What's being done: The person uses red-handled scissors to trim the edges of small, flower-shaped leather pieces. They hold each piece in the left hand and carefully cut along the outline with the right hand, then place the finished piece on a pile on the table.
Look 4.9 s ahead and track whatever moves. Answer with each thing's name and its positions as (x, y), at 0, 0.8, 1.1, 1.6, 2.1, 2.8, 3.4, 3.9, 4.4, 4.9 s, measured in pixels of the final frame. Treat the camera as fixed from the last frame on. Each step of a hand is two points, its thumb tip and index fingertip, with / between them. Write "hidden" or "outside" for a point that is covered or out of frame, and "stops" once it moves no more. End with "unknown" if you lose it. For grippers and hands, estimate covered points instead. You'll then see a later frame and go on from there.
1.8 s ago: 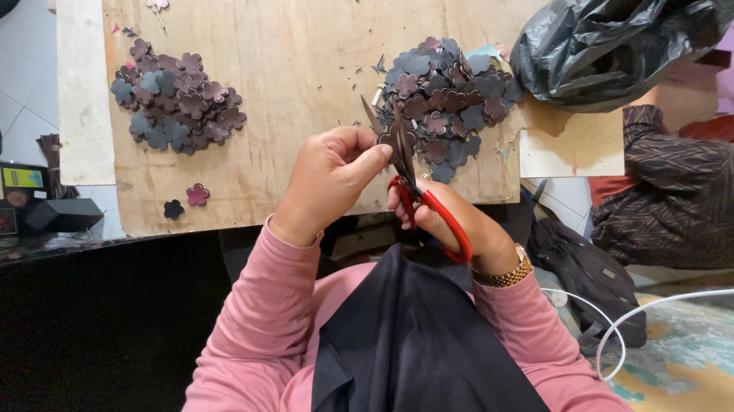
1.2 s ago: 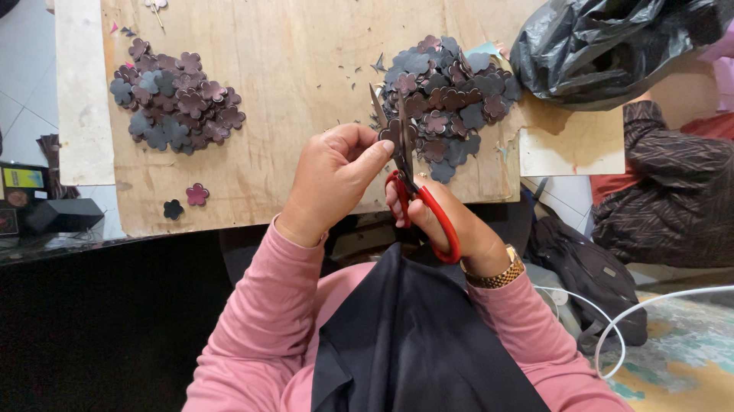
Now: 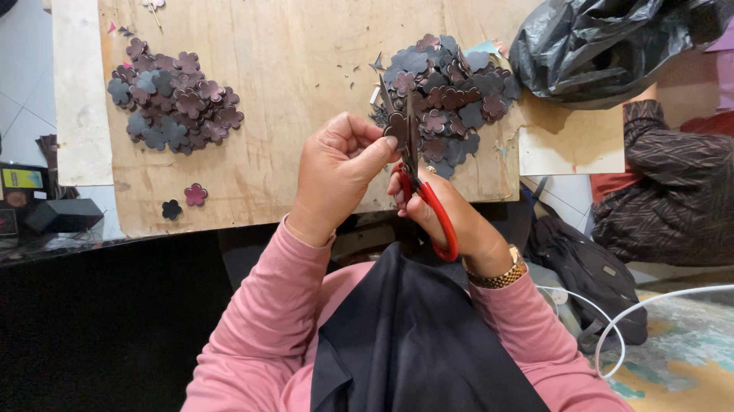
red-handled scissors: (413, 174) (423, 161) (464, 116) (449, 132) (494, 118) (417, 166) (409, 171) (407, 174) stops
dark brown leather flower piece: (396, 130) (389, 112) (404, 128) (401, 135) (382, 119) (384, 121) (382, 118) (383, 127) (393, 131) (396, 135)
left hand: (389, 141)/(382, 141) (377, 127)/(368, 126) (389, 140)/(382, 135) (390, 134)/(398, 140) (373, 122)/(379, 123) (379, 132)/(378, 117) (378, 124)/(373, 124) (376, 131)/(378, 125) (383, 139)/(376, 134) (384, 141)/(381, 138)
right hand: (414, 204)/(391, 180) (417, 192)/(402, 189) (422, 141)/(414, 134) (414, 156)/(408, 138) (444, 138)/(440, 140) (397, 199)/(389, 177) (392, 202)/(385, 180) (389, 207)/(385, 187) (391, 209)/(384, 183) (397, 205)/(391, 194)

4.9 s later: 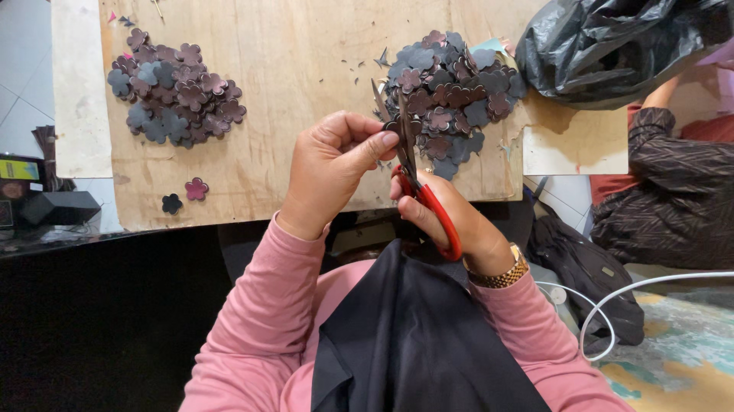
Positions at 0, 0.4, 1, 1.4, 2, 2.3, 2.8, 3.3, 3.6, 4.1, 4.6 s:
red-handled scissors: (411, 175) (413, 173) (410, 170) (410, 168) (410, 170) (414, 169) (415, 168) (412, 168) (411, 170) (416, 168) (426, 154)
right hand: (400, 203)/(393, 192) (416, 195)/(401, 200) (414, 190)/(398, 199) (414, 191)/(395, 197) (410, 202)/(388, 191) (409, 198)/(389, 178) (412, 195)/(392, 179) (409, 191)/(398, 193) (420, 203)/(390, 194) (425, 196)/(388, 173) (433, 188)/(398, 175)

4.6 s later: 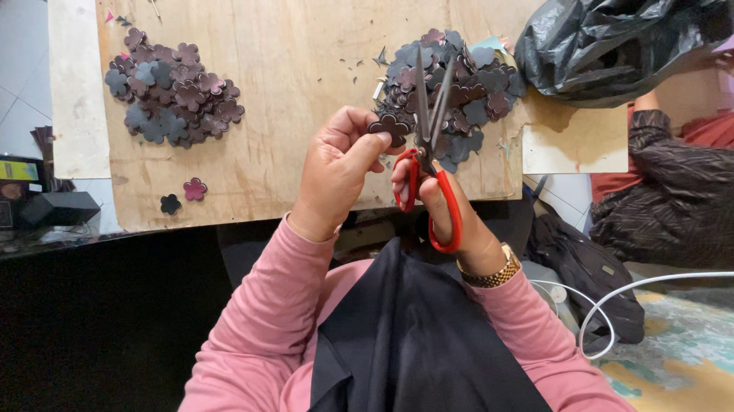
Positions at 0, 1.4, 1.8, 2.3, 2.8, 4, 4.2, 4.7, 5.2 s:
red-handled scissors: (425, 153) (407, 176) (409, 175) (408, 174) (413, 169) (404, 180) stops
left hand: (382, 136)/(380, 132) (384, 142)/(363, 111) (387, 141)/(362, 120) (384, 139)/(356, 122) (394, 139)/(396, 140) (373, 138)/(372, 145) (373, 141)/(371, 147) (373, 142)/(373, 145) (379, 143)/(378, 146)
right hand: (432, 187)/(397, 174) (403, 214)/(385, 194) (407, 210)/(387, 192) (412, 207)/(396, 200) (416, 198)/(396, 192) (415, 212)/(393, 206) (415, 211)/(396, 210) (418, 211)/(400, 213) (415, 209)/(394, 205)

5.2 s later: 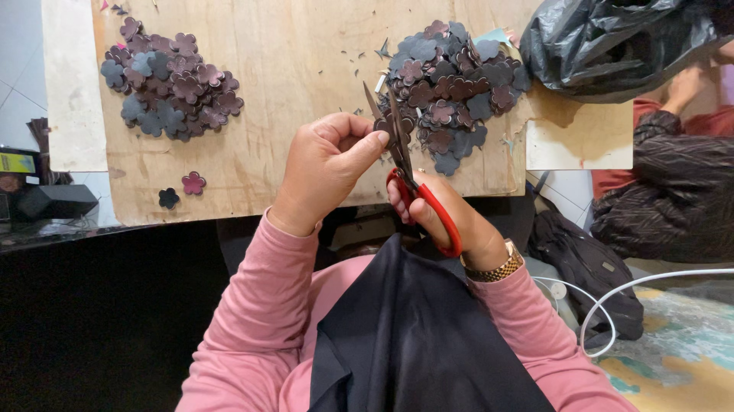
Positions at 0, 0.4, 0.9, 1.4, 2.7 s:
red-handled scissors: (407, 174) (407, 169) (468, 108) (446, 106) (468, 116)
dark brown leather flower piece: (391, 130) (388, 115) (408, 115) (392, 114) (397, 128)
left hand: (381, 138)/(380, 141) (378, 126)/(380, 124) (393, 131)/(395, 127) (380, 121)/(378, 115) (392, 131)/(391, 127)
right hand: (417, 205)/(395, 201) (410, 205)/(396, 195) (423, 128)/(414, 120) (402, 124)/(402, 126) (417, 136)/(413, 134)

